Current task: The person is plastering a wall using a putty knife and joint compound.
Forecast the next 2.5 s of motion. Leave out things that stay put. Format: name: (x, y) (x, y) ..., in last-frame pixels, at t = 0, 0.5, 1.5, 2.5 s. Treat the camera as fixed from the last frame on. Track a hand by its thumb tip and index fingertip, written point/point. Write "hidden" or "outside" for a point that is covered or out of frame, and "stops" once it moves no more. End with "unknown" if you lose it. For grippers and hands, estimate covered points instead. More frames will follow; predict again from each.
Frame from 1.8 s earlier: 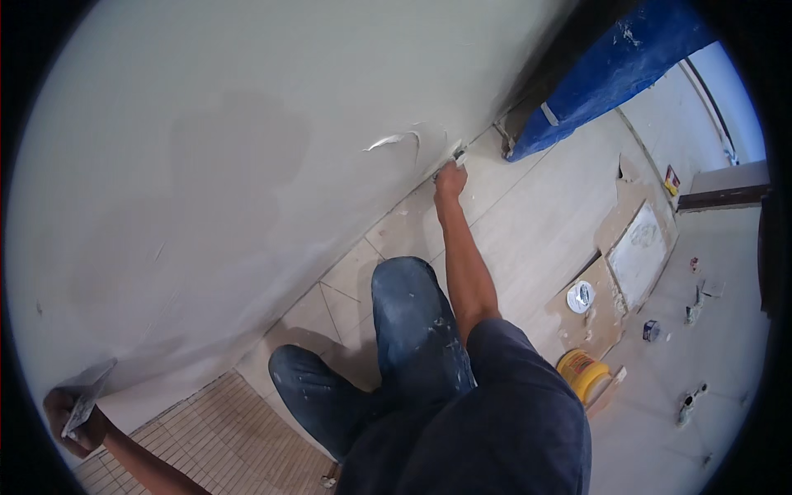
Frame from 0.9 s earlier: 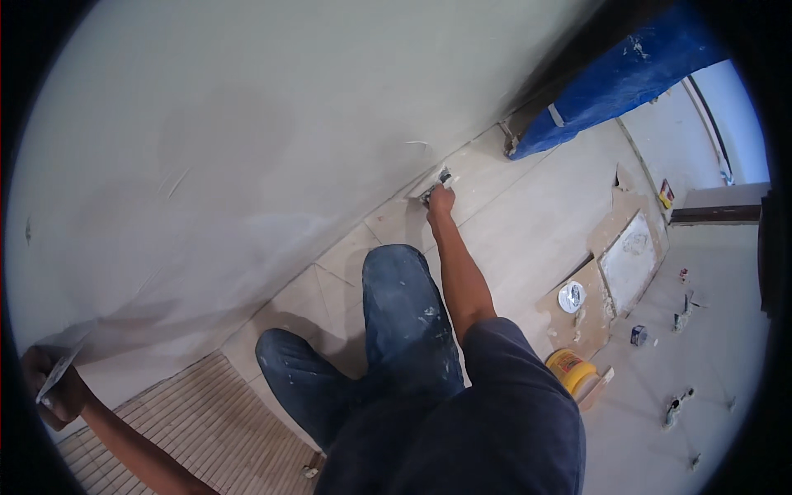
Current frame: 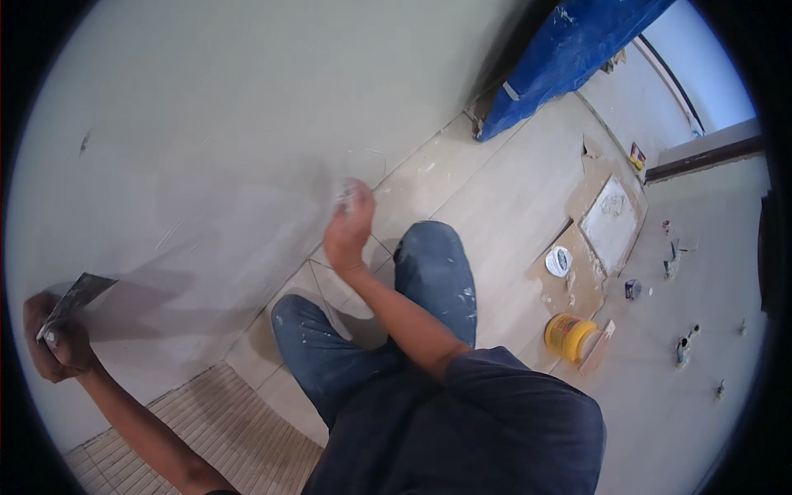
wide metal putty knife: (77, 303) (69, 320) (280, 298) (318, 321)
wide metal putty knife: (345, 194) (386, 185) (338, 277) (350, 276)
left hand: (48, 313)/(50, 299) (34, 312)/(40, 318) (240, 305)/(246, 291) (277, 305)/(288, 293)
right hand: (339, 206)/(351, 179) (389, 182)/(388, 175) (374, 290)/(355, 260) (346, 252)/(326, 237)

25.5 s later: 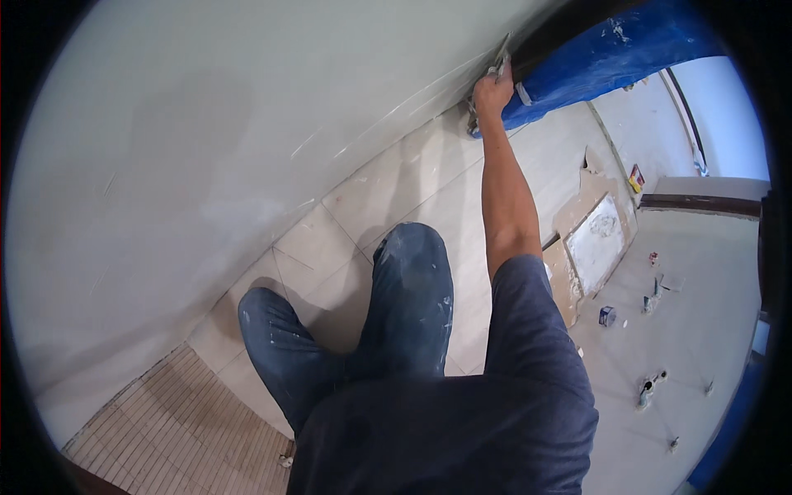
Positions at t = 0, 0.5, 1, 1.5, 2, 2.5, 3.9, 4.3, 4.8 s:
wide metal putty knife: hidden hidden hidden (232, 316) (212, 343) (61, 349) hidden hidden hidden
wide metal putty knife: (499, 58) (374, 137) (312, 214) (266, 379) (243, 299) (276, 277) (455, 119) (438, 126) (463, 77)
right hand: (493, 71)/(504, 52) (369, 161)/(383, 131) (310, 227)/(314, 200) (306, 379)/(262, 395) (317, 313)/(245, 313) (298, 283)/(267, 272) (459, 126)/(461, 120) (449, 122)/(446, 122) (459, 78)/(468, 71)

